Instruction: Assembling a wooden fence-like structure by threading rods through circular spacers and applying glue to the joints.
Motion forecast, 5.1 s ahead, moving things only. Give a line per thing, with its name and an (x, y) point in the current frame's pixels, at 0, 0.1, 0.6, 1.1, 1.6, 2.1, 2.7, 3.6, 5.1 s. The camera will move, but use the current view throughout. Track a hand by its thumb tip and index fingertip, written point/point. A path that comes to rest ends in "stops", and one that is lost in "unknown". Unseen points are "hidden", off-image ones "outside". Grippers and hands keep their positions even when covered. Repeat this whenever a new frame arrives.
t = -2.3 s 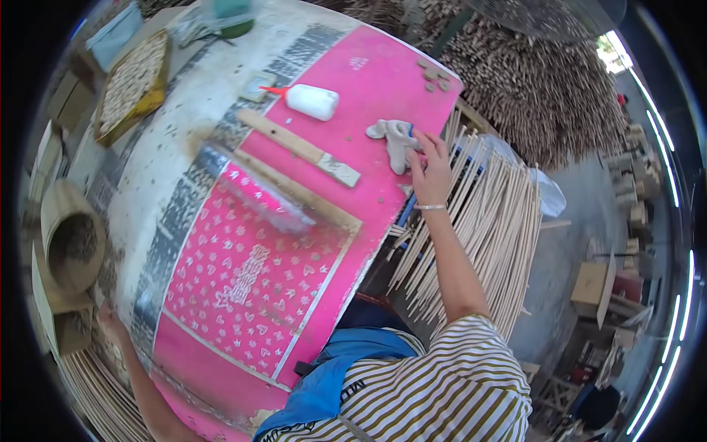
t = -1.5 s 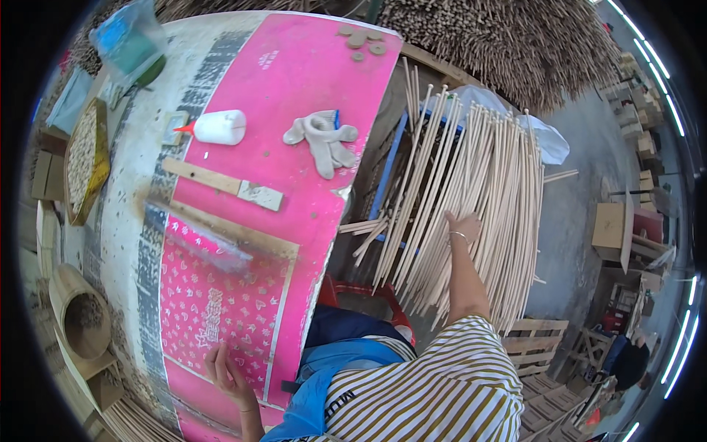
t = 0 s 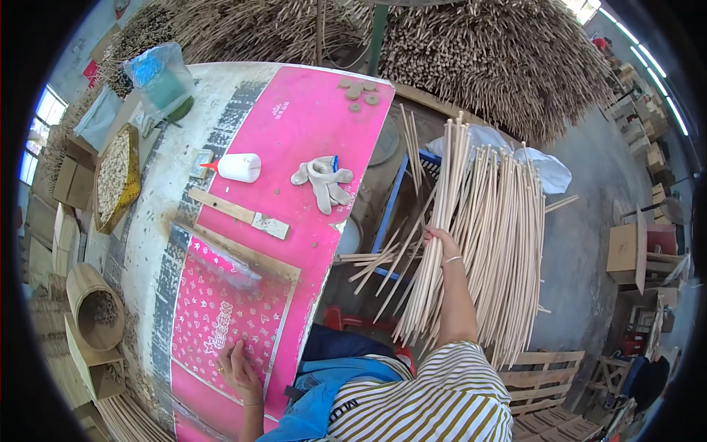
bundle of wooden rods: (440, 230) (446, 231) (437, 279) (130, 361) (235, 409) (236, 396) (258, 403) (251, 402) (251, 402)
small bunch of wooden rods: hidden hidden hidden hidden hidden hidden (205, 386) (216, 264) (197, 275)
left hand: (239, 358)/(238, 344) (239, 356)/(237, 342) (285, 371)/(219, 335) (253, 366)/(172, 364) (233, 426)/(214, 413) (238, 431)/(202, 409) (259, 393)/(233, 377) (103, 289)/(92, 290) (129, 352)/(130, 342)
right hand: (427, 230)/(427, 220) (435, 233)/(436, 222) (360, 296)/(387, 159) (186, 370)/(177, 342) (273, 389)/(220, 379) (256, 351)/(242, 342) (232, 340)/(221, 335) (304, 304)/(303, 289) (282, 304)/(278, 288)

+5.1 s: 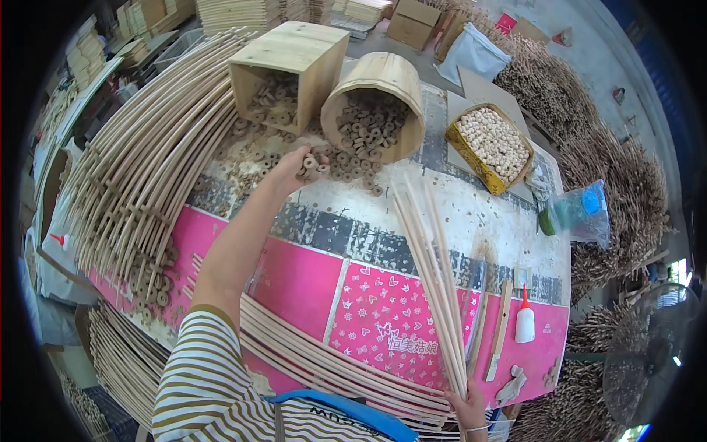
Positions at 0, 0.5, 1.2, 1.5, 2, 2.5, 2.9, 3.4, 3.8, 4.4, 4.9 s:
small bunch of wooden rods: (436, 287) (403, 247) (395, 240) (372, 205) (370, 155) (374, 230) (371, 233) (351, 207) (346, 167) (356, 230) (355, 238)
handful of brown ring spacers: (313, 165) (305, 178) (295, 180) (318, 210) (252, 199) (256, 194) (259, 197) (262, 201) (284, 231) (240, 211) (239, 214)
wooden rod with spacer: hidden hidden hidden hidden hidden (339, 273) (340, 275) (330, 261) (336, 268) (319, 304) (319, 304)
left hand: (309, 146)/(323, 151) (308, 154)/(317, 162) (301, 155)/(310, 161) (329, 188)/(332, 196) (243, 180)/(263, 178) (250, 175)/(258, 168) (255, 175)/(264, 173) (258, 175)/(270, 173) (276, 205)/(284, 203) (231, 181)/(250, 177) (236, 179)/(254, 180)
right hand: (446, 394)/(452, 384) (430, 373)/(434, 358) (435, 360)/(440, 342) (424, 325)/(433, 308) (433, 284)/(437, 271) (432, 354)/(431, 341) (422, 355)/(424, 341) (413, 334)/(413, 319) (408, 287)/(412, 274) (424, 357)/(421, 347) (425, 365)/(423, 356)

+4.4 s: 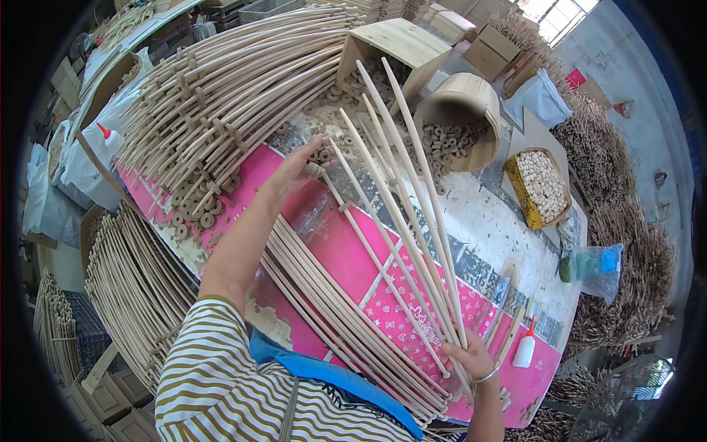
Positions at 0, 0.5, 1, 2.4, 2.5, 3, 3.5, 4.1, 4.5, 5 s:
small bunch of wooden rods: (420, 215) (416, 223) (429, 184) (410, 221) (410, 220) (428, 168) (398, 225) (402, 230) (402, 201) (415, 214)
handful of brown ring spacers: (316, 166) (314, 168) (358, 207) (321, 170) (326, 174) (352, 205) (306, 168) (310, 166) (359, 213) (305, 180)
left hand: (318, 136)/(334, 140) (324, 136)/(339, 144) (370, 191)/(374, 194) (330, 140)/(343, 135) (328, 140)/(343, 138) (354, 180)/(366, 187) (306, 141)/(320, 140) (311, 140)/(321, 137) (372, 180)/(374, 190) (310, 158)/(321, 161)
right hand: (445, 345)/(443, 336) (443, 353)/(441, 346) (446, 304)/(448, 292) (434, 345)/(433, 331) (431, 343)/(431, 328) (454, 295)/(456, 283) (435, 351)/(435, 340) (425, 354)/(426, 339) (431, 321)/(431, 307) (448, 318)/(447, 304)

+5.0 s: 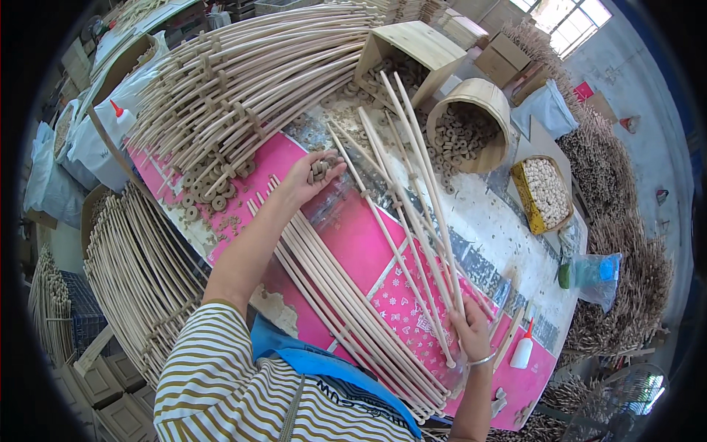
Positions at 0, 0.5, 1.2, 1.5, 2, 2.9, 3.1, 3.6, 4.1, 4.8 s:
small bunch of wooden rods: (425, 210) (400, 230) (435, 181) (407, 224) (394, 244) (395, 241) (405, 224) (403, 237) (391, 252) (398, 256)
handful of brown ring spacers: (319, 170) (321, 164) (336, 182) (309, 164) (310, 160) (328, 167) (355, 193) (318, 169) (315, 159) hidden
left hand: (325, 149)/(335, 153) (323, 143)/(336, 141) (347, 166)/(355, 169) (311, 146)/(326, 141) (312, 138)/(324, 130) (328, 144)/(343, 148) (367, 175)/(374, 184) (324, 157)/(332, 148) (324, 165)/(327, 139) (368, 236)/(374, 226)
right hand: (453, 313)/(452, 300) (438, 338)/(435, 330) (457, 298)/(455, 288) (447, 323)/(445, 310) (437, 339)/(433, 329) (429, 333)/(427, 324) (433, 315)/(430, 306) (448, 328)/(451, 316) (443, 336)/(444, 324) (426, 312)/(437, 295)

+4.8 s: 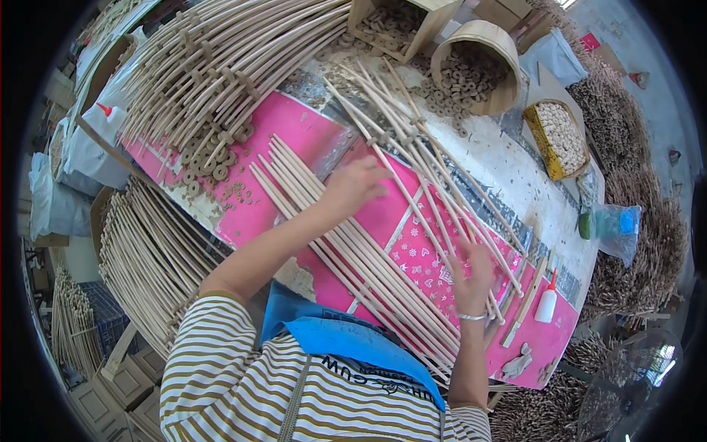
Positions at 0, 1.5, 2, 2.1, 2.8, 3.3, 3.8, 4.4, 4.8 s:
handful of brown ring spacers: hidden (288, 147) (297, 143) (299, 143) (312, 139) (306, 137) (301, 135) hidden hidden
small bunch of wooden rods: hidden (432, 177) (462, 131) (471, 128) (404, 190) (403, 170) (435, 158) (430, 188) (430, 179)
left hand: (380, 186)/(386, 174) (296, 118)/(307, 121) (393, 148)/(395, 152) (367, 135)/(376, 142) (311, 110)/(325, 105) (364, 136)/(360, 126) (296, 113)/(310, 113) (307, 113)/(307, 104) (317, 99)/(311, 86)
right hand: (448, 263)/(459, 244) (445, 283)/(450, 281) (467, 237)/(472, 237) (479, 239)/(484, 235) (445, 296)/(443, 290) (432, 273)/(431, 266) (464, 255)/(464, 246) (459, 277)/(459, 270) (458, 274)/(457, 268)

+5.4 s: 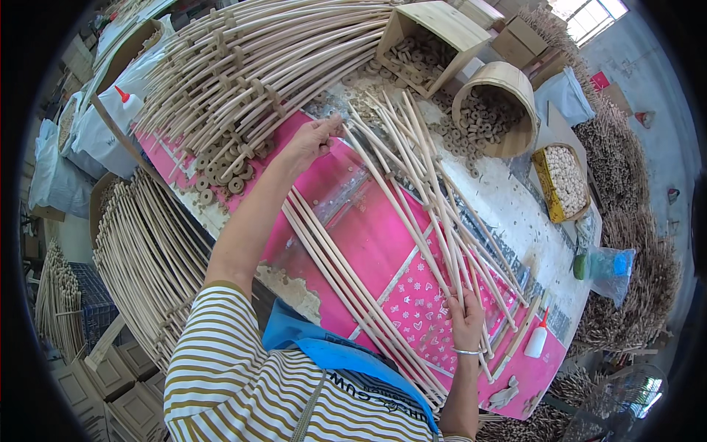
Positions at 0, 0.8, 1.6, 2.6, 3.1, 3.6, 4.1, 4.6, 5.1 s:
small bunch of wooden rods: (433, 210) (437, 206) (384, 237) hidden hidden hidden hidden hidden hidden
left hand: (339, 117)/(342, 128) (383, 156)/(383, 160) (316, 142)/(315, 124) (287, 172)/(291, 156) (399, 103)/(403, 101) (406, 127)/(408, 125) (387, 111)/(385, 98) (393, 101)/(389, 91) (399, 109)/(399, 98)
right hand: (453, 299)/(451, 291) (455, 290)/(453, 282) (437, 317)/(438, 303) (372, 340)/(390, 327) (372, 340)/(382, 329) stops

